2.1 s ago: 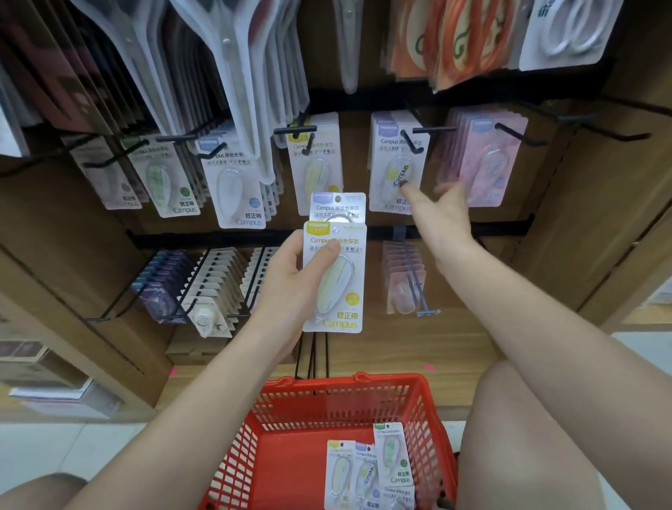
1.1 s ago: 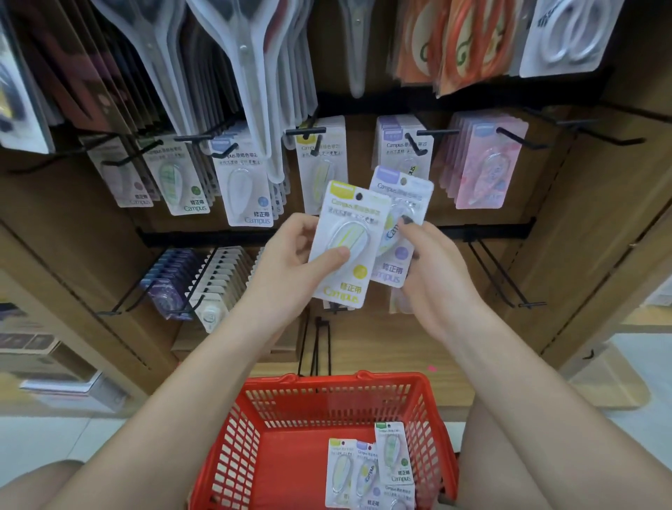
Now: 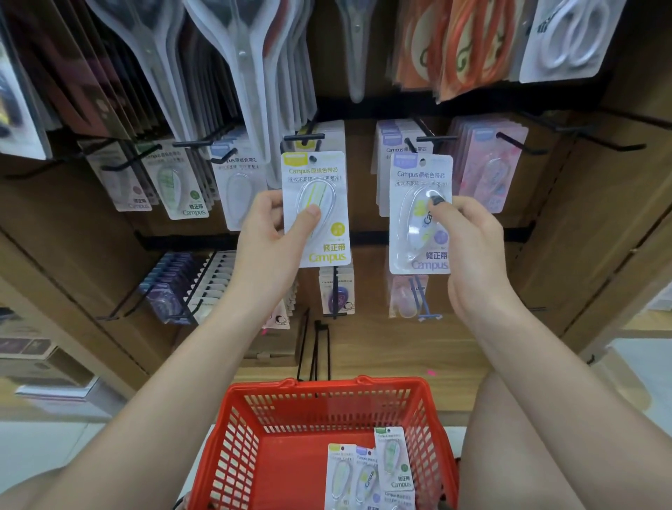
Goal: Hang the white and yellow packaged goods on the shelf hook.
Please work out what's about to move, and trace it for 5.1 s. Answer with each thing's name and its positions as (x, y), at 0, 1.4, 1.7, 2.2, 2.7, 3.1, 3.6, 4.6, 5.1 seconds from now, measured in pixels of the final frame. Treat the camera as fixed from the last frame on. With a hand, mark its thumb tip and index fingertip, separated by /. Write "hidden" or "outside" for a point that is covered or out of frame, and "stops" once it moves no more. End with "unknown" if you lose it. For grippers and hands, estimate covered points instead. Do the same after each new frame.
yellow correction tape pack: (316, 208) (320, 184) stops
purple correction tape pack: (420, 213) (411, 195) (402, 182) stops
yellow correction tape pack: (340, 477) (340, 477) (340, 477) (340, 477) (340, 477) (339, 463) (339, 466) (323, 465) (280, 477)
purple correction tape pack: (366, 482) (366, 482) (366, 482) (366, 482) (366, 482) (366, 482) (366, 482) (343, 503) (307, 498)
green correction tape pack: (393, 458) (393, 458) (393, 458) (393, 458) (393, 458) (389, 450) (383, 460) (387, 454) (370, 452)
purple correction tape pack: hidden hidden hidden hidden hidden hidden (396, 439) (359, 459) (348, 472)
left hand: (311, 207)/(301, 198) (320, 184)/(303, 182) (320, 185)/(292, 188) (314, 351)/(309, 350) (340, 485)/(310, 472) (357, 487)/(326, 475) (359, 495)/(335, 479) outside/(320, 482) outside/(282, 490)
right hand: (431, 201)/(431, 214) (418, 181)/(420, 192) (410, 175)/(421, 184) (377, 354)/(380, 350) (377, 485)/(397, 455) (377, 459)/(397, 462) (370, 469)/(398, 458) (371, 463)/(380, 464) (354, 466)/(376, 450)

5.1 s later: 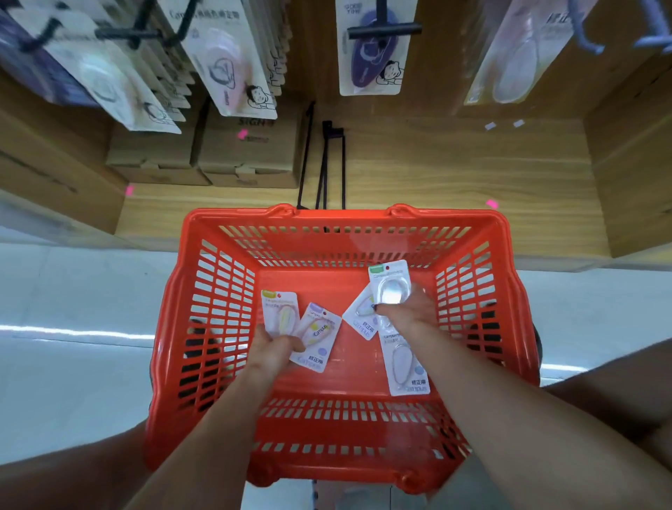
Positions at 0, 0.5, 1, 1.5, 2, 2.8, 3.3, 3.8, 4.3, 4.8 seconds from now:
yellow correction tape pack: (281, 319) (289, 310) (284, 306) (255, 305) (269, 277) hidden hidden hidden hidden hidden
purple correction tape pack: (315, 336) (324, 323) (320, 318) (304, 309) (322, 280) hidden hidden hidden hidden hidden
green correction tape pack: (392, 294) (374, 292) (370, 292) (374, 296) (392, 285) hidden hidden hidden hidden hidden
purple correction tape pack: (363, 312) (354, 314) (347, 305) (341, 314) (344, 316) hidden hidden hidden hidden hidden
left hand: (303, 352)/(285, 328) (314, 343)/(299, 324) (314, 342)/(299, 318) (296, 343)/(282, 309) (319, 311)/(305, 255) unknown
right hand: (371, 308)/(398, 292) (356, 306)/(379, 294) (349, 305)/(361, 295) (347, 310)/(352, 291) (359, 305)/(352, 266) unknown

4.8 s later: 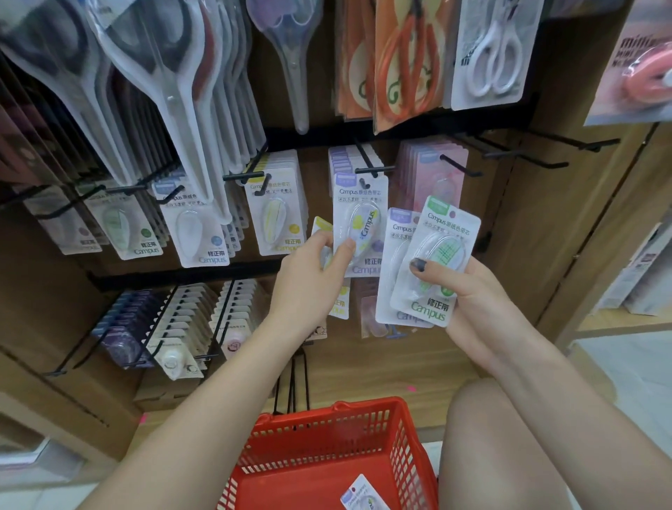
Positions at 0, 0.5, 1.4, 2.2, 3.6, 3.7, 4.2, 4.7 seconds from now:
yellow correction tape pack: (329, 268) (320, 281) (318, 267) (330, 269) (240, 323) (239, 318) (236, 298) (269, 247)
purple correction tape pack: (359, 225) (357, 206) (357, 206) hidden hidden hidden hidden hidden
green correction tape pack: (436, 261) (426, 264) (431, 275) (424, 268) (161, 310) (155, 309) (103, 303) (55, 262)
purple correction tape pack: (396, 268) (379, 260) (353, 245) (355, 233) (361, 216) stops
left hand: (349, 237)/(337, 259) (345, 251)/(338, 274) (351, 255)/(350, 242) (351, 232)/(356, 227) (169, 299)/(182, 273) (162, 299)/(175, 270) (112, 296)/(131, 266) (65, 258)/(66, 246)
right hand: (414, 268)/(403, 238) (402, 267)/(397, 237) (425, 269)/(414, 252) (423, 265)/(409, 244) (219, 297)/(197, 300) (214, 296)/(191, 299) (224, 297)/(215, 286) (257, 249)/(257, 235)

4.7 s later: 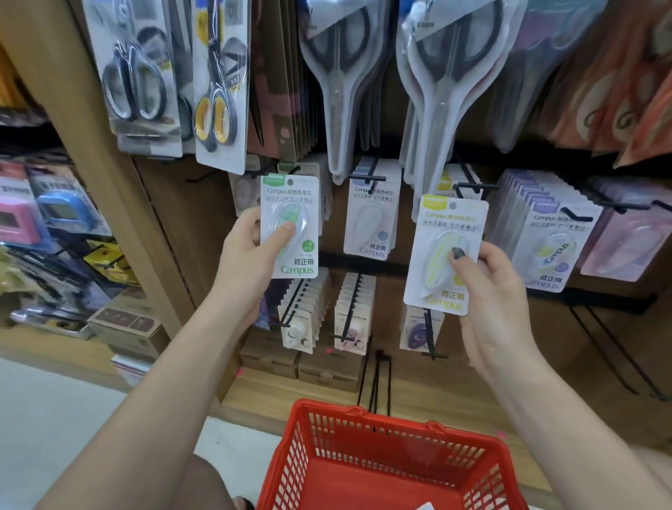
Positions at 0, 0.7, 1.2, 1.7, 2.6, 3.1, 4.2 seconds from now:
yellow correction tape pack: (444, 254) (449, 259) (459, 253) (469, 243) (444, 231) (451, 228) (451, 228)
green correction tape pack: (290, 226) (272, 228) (285, 221) (291, 216) (296, 202) stops
purple correction tape pack: (425, 507) (425, 507) (425, 507) (425, 507) (425, 507) (425, 507) outside
left hand: (288, 223)/(285, 213) (267, 221)/(267, 212) (281, 214)/(281, 205) (286, 213)/(286, 204) (293, 200)/(272, 194) (339, 351)/(331, 346) outside
right hand: (451, 255)/(451, 242) (458, 251)/(456, 247) (469, 245)/(461, 248) (474, 237)/(473, 237) (451, 228)/(464, 231) (457, 406)/(461, 405) outside

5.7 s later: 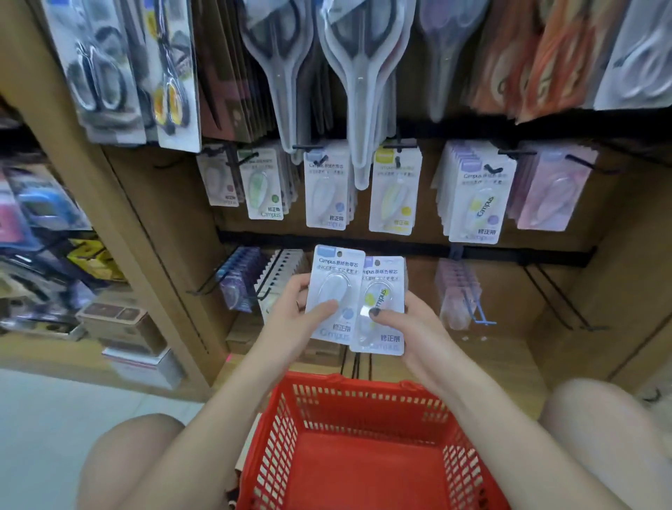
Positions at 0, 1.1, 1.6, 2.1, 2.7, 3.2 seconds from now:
blue correction tape pack: (335, 294) (328, 183) (333, 180) stops
purple correction tape pack: (380, 305) (498, 187) (513, 186) (495, 184) stops
left hand: (334, 303)/(325, 282) (320, 207)/(309, 195) (318, 203)/(301, 188) (317, 201)/(302, 187) (319, 196)/(308, 180) (320, 202)/(301, 184)
right hand: (371, 316)/(364, 289) (480, 229)/(487, 206) (496, 217)/(506, 202) (484, 212)/(491, 204) (481, 210)/(494, 207) (477, 218)/(493, 218)

